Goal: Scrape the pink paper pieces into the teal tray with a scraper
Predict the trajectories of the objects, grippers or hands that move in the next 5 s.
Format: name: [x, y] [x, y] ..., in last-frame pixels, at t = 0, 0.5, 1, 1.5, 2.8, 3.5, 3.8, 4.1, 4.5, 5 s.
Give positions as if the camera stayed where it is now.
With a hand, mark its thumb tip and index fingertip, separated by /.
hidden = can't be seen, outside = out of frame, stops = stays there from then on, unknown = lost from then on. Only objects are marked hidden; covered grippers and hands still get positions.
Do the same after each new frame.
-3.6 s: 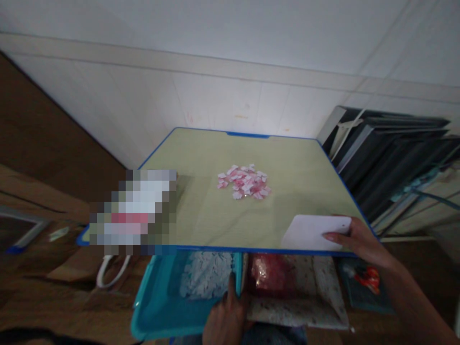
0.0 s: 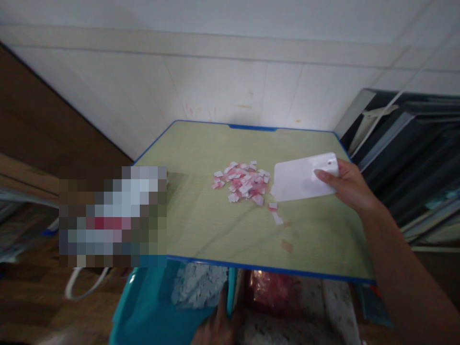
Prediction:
white plastic scraper: [305, 177] [311, 175] [306, 185] [299, 194] [303, 175] [293, 190] [308, 215] [311, 240] [330, 245] [310, 188]
small bunch of pink paper pieces: hidden hidden hidden hidden [280, 232] [280, 232] [286, 253] [285, 278] hidden hidden
small bunch of white paper pieces: [276, 214] [276, 214] [276, 214] [275, 224] [254, 227] stops
left hand: [222, 334]/[243, 307] [223, 336]/[243, 305] [226, 337]/[242, 308] [230, 338]/[243, 308] [228, 339]/[243, 305] [228, 340]/[242, 308] [228, 339]/[241, 315] [232, 341]/[243, 308] stops
right hand: [317, 174]/[315, 169] [322, 172]/[320, 166] [316, 182]/[314, 176] [312, 189]/[309, 183] [316, 173]/[314, 165] [305, 190]/[302, 184] [320, 218]/[315, 212] [325, 243]/[319, 235] [340, 245]/[340, 242] [321, 195]/[318, 189]

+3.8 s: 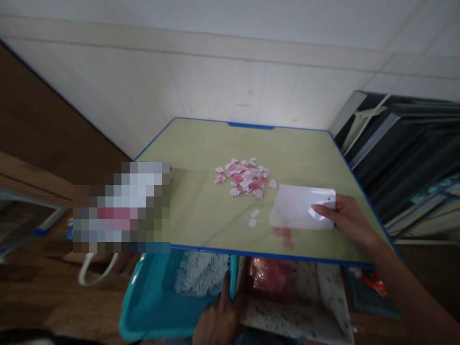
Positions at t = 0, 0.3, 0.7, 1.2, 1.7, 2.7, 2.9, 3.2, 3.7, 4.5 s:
white plastic scraper: [303, 207] [307, 229] [323, 232] [305, 183] [318, 189] [237, 226] [223, 229] [203, 238] [281, 172] [290, 185]
small bunch of pink paper pieces: [285, 236] [284, 256] hidden hidden hidden hidden hidden hidden hidden hidden
small bunch of white paper pieces: [254, 218] [254, 218] [254, 218] [254, 218] [254, 218] [220, 241] [213, 245] [205, 254] hidden hidden
left hand: [230, 322]/[241, 301] [233, 324]/[244, 295] [236, 326]/[244, 292] [236, 325]/[242, 298] [237, 326]/[244, 292] [238, 318]/[241, 302] [237, 318]/[241, 304] [236, 314]/[243, 297] [238, 320]/[243, 302] [237, 324]/[243, 301]
right hand: [314, 209]/[310, 204] [319, 231]/[314, 225] [332, 232]/[332, 230] [315, 188]/[313, 183] [327, 194]/[326, 188] [249, 238]/[247, 236] [234, 240]/[233, 240] [216, 250]/[213, 247] [287, 176]/[287, 170] [300, 182]/[297, 177]

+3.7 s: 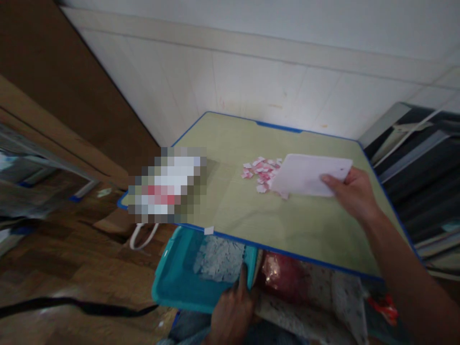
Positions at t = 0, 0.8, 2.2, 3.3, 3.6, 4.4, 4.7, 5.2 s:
white plastic scraper: [312, 175] [318, 190] [321, 190] [295, 194] [297, 206] [286, 193] [270, 217] [280, 212]
white paper square: hidden [292, 217] [292, 212] [268, 233] [268, 234] [242, 217] [235, 225] [230, 232]
white paper square: hidden hidden hidden [261, 211] [237, 232] stops
right hand: [319, 180]/[318, 174] [329, 188]/[325, 182] [332, 190]/[328, 185] [305, 196]/[300, 194] [309, 207]/[309, 207] [294, 202]/[290, 198] [287, 219]/[283, 222] [292, 219]/[291, 225]

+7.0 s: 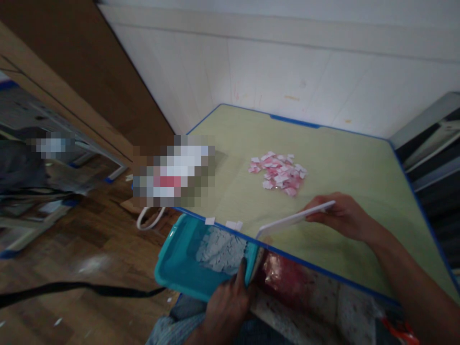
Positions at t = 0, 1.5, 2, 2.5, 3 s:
white plastic scraper: [295, 219] [329, 222] [274, 203] [236, 209] [320, 166]
white paper square: [230, 224] [230, 224] [230, 224] [214, 226] hidden
white paper square: [238, 225] [238, 225] [238, 225] [219, 227] hidden
right hand: [307, 217]/[305, 221] [344, 214]/[344, 218] [284, 206]/[282, 206] [248, 214]/[246, 211] [331, 174]/[329, 166]

